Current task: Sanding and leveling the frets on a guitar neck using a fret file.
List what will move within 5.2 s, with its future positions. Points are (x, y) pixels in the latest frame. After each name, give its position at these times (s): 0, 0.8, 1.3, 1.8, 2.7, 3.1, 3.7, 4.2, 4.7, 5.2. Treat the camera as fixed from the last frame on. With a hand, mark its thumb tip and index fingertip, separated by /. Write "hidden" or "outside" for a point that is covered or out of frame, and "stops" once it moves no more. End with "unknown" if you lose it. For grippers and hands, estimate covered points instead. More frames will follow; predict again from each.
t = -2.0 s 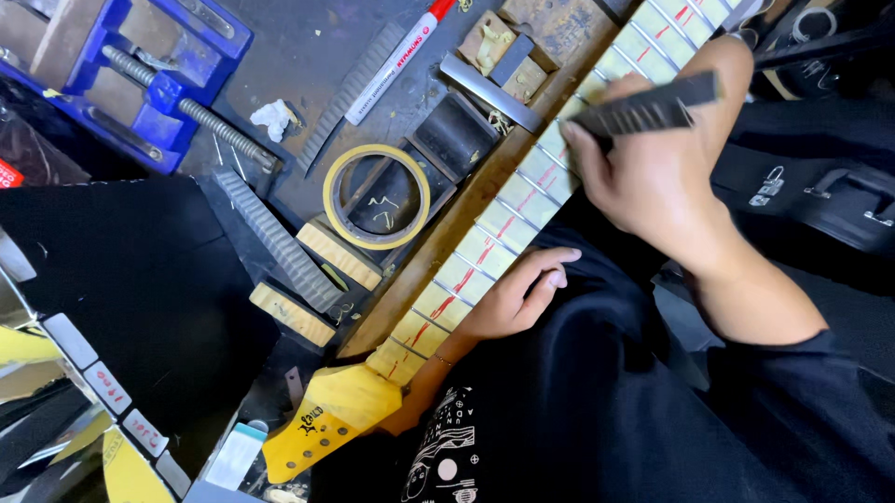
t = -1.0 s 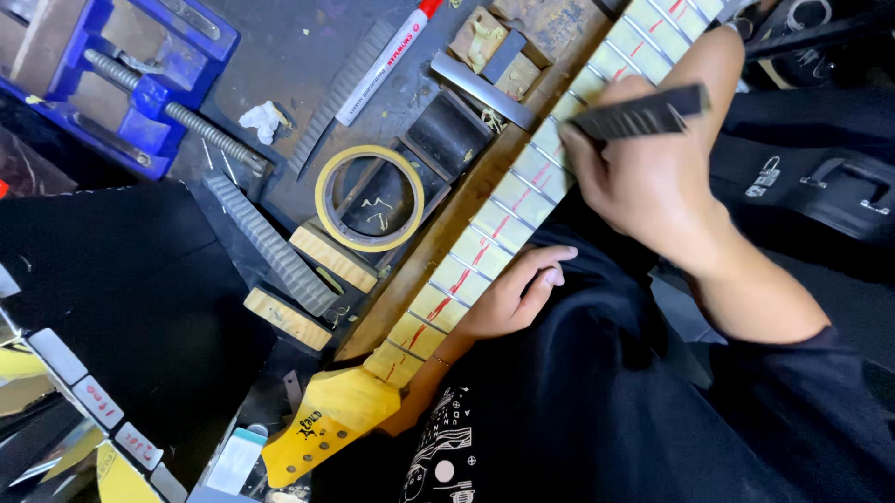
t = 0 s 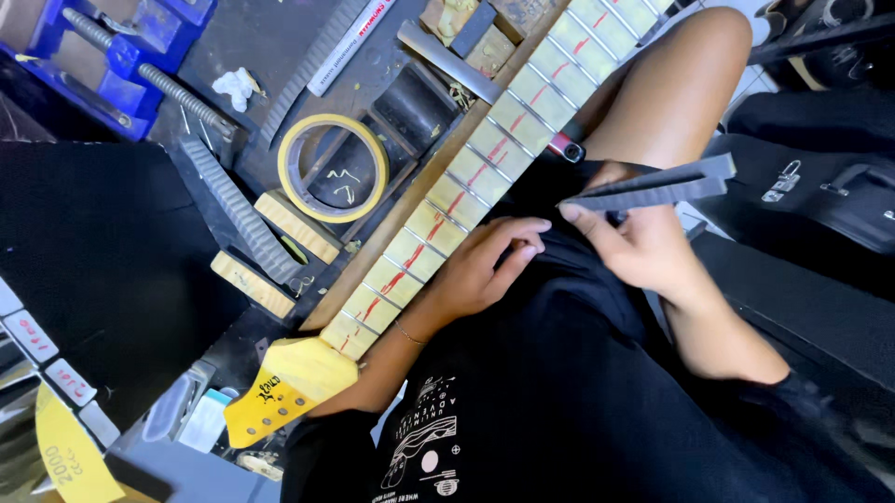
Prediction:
folded dark sandpaper strip: (650, 189) (648, 232) (656, 231) (671, 227) (670, 247) (699, 197) (610, 184) (596, 177) (527, 171) (540, 181)
left hand: (530, 247)/(546, 226) (568, 250)/(569, 264) (573, 236)/(575, 231) (577, 237)/(580, 233) (568, 233)/(572, 229) (562, 225)/(580, 201) (532, 202)/(554, 187) (526, 197)/(537, 199) (531, 212)/(545, 209) (556, 222)/(563, 212)
right hand: (569, 207)/(581, 212) (563, 256)/(570, 246) (568, 239)/(573, 231) (584, 236)/(584, 230) (576, 241)/(576, 230) (597, 165)/(606, 159) (548, 123)/(551, 121) (546, 121)/(550, 127) (518, 106)/(523, 111) (531, 120)/(534, 122)

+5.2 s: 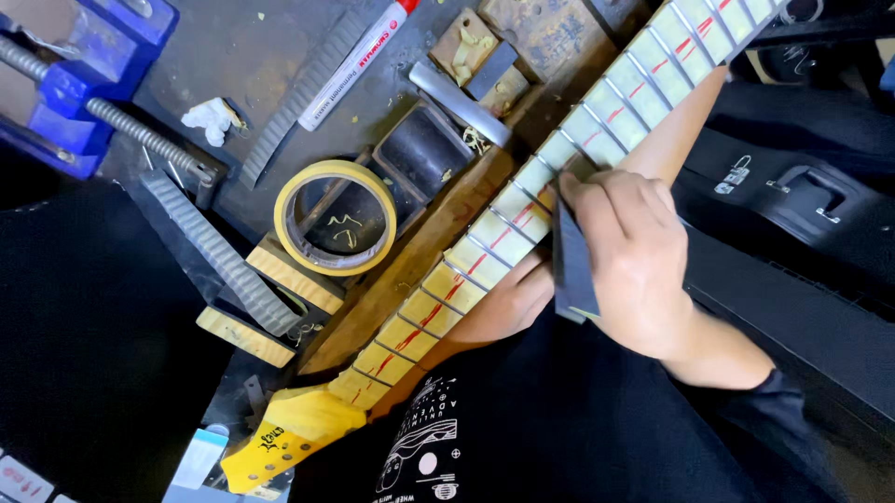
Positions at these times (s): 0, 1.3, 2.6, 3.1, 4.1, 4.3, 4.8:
folded dark sandpaper strip: (572, 254) (576, 261) (592, 259) (574, 248) (515, 209) (571, 267) (582, 256)
left hand: (570, 272)/(575, 258) (553, 274)/(562, 257) (561, 268)/(571, 268) (553, 276)/(556, 270) (554, 274)/(572, 260) (545, 275)/(561, 261) (554, 281)/(563, 269)
right hand: (565, 192)/(564, 189) (589, 196)/(578, 197) (585, 200)/(588, 206) (599, 195)/(574, 194) (559, 161)/(545, 162) (594, 209)/(583, 212) (606, 202)/(593, 212)

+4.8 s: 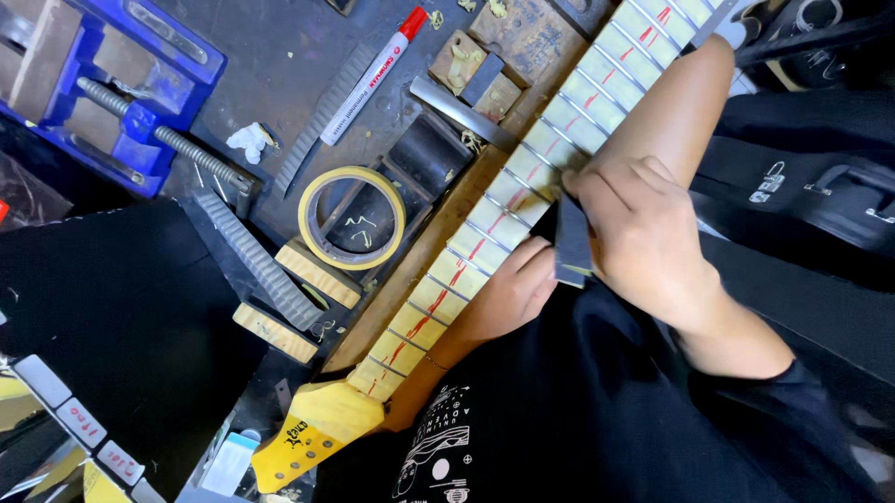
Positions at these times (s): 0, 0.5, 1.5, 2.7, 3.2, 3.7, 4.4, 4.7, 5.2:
folded dark sandpaper strip: (572, 238) (658, 238) (597, 222) (579, 219) (544, 199) (571, 215) (521, 198) (556, 227) (510, 196)
left hand: (554, 270)/(564, 261) (558, 258)/(578, 245) (558, 259)/(559, 266) (556, 264)/(556, 272) (555, 265)/(559, 266) (553, 268)/(552, 272) (549, 267)/(552, 229) stops
right hand: (587, 184)/(579, 197) (581, 199)/(579, 190) (560, 176)/(565, 177) (558, 209)/(577, 194) (539, 176)/(544, 169) (557, 193)/(559, 180) (549, 165)/(532, 161) (562, 198)/(553, 186) (536, 153)/(528, 155)

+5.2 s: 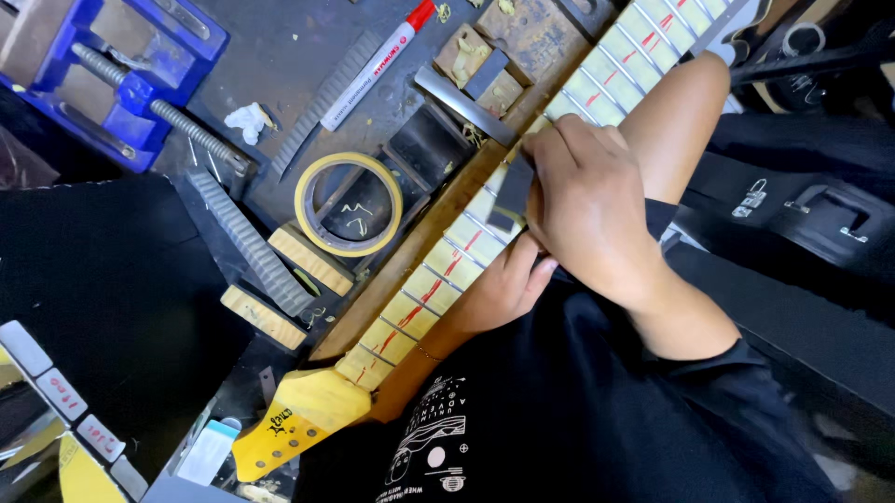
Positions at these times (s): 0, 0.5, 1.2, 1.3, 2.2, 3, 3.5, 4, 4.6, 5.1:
folded dark sandpaper strip: (512, 193) (561, 231) (532, 195) (560, 225) (556, 215) (549, 213) (563, 230) (574, 241) (509, 191) (644, 224)
left hand: (553, 258)/(554, 221) (545, 257)/(559, 217) (552, 259)/(554, 223) (545, 267)/(552, 231) (544, 265)/(543, 224) (548, 265)/(555, 220) (551, 265)/(554, 227) (550, 264)/(559, 221) (556, 259)/(560, 222) (548, 259)/(574, 216)
right hand: (540, 151)/(532, 154) (568, 182)/(560, 178) (553, 163)/(535, 155) (562, 176)/(561, 179) (526, 194)/(557, 170) (545, 172)/(549, 169) (552, 178)/(553, 181) (563, 190)/(563, 192) (533, 146)/(526, 150) (567, 195)/(565, 188)

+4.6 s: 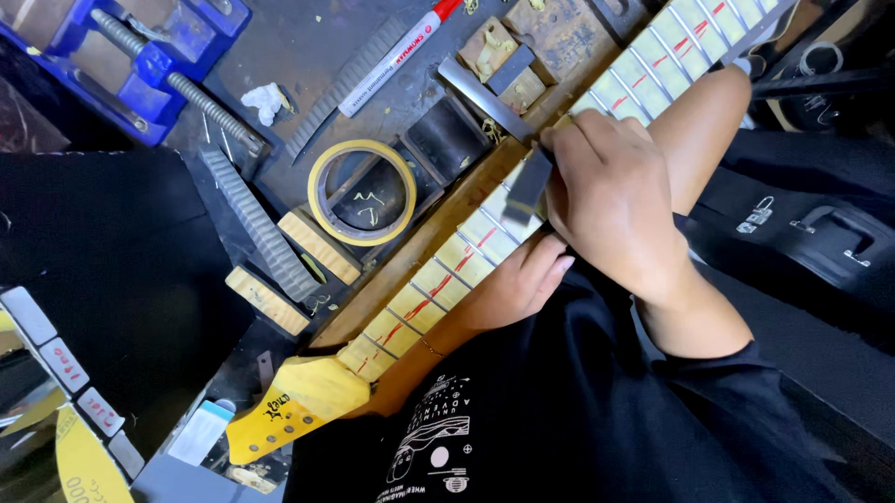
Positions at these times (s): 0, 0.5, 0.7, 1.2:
folded dark sandpaper strip: (530, 183) (666, 226) (673, 200) (667, 179)
right hand: (559, 139)/(550, 143) (589, 191)/(587, 184) (589, 172)/(594, 173) (580, 167)/(591, 162)

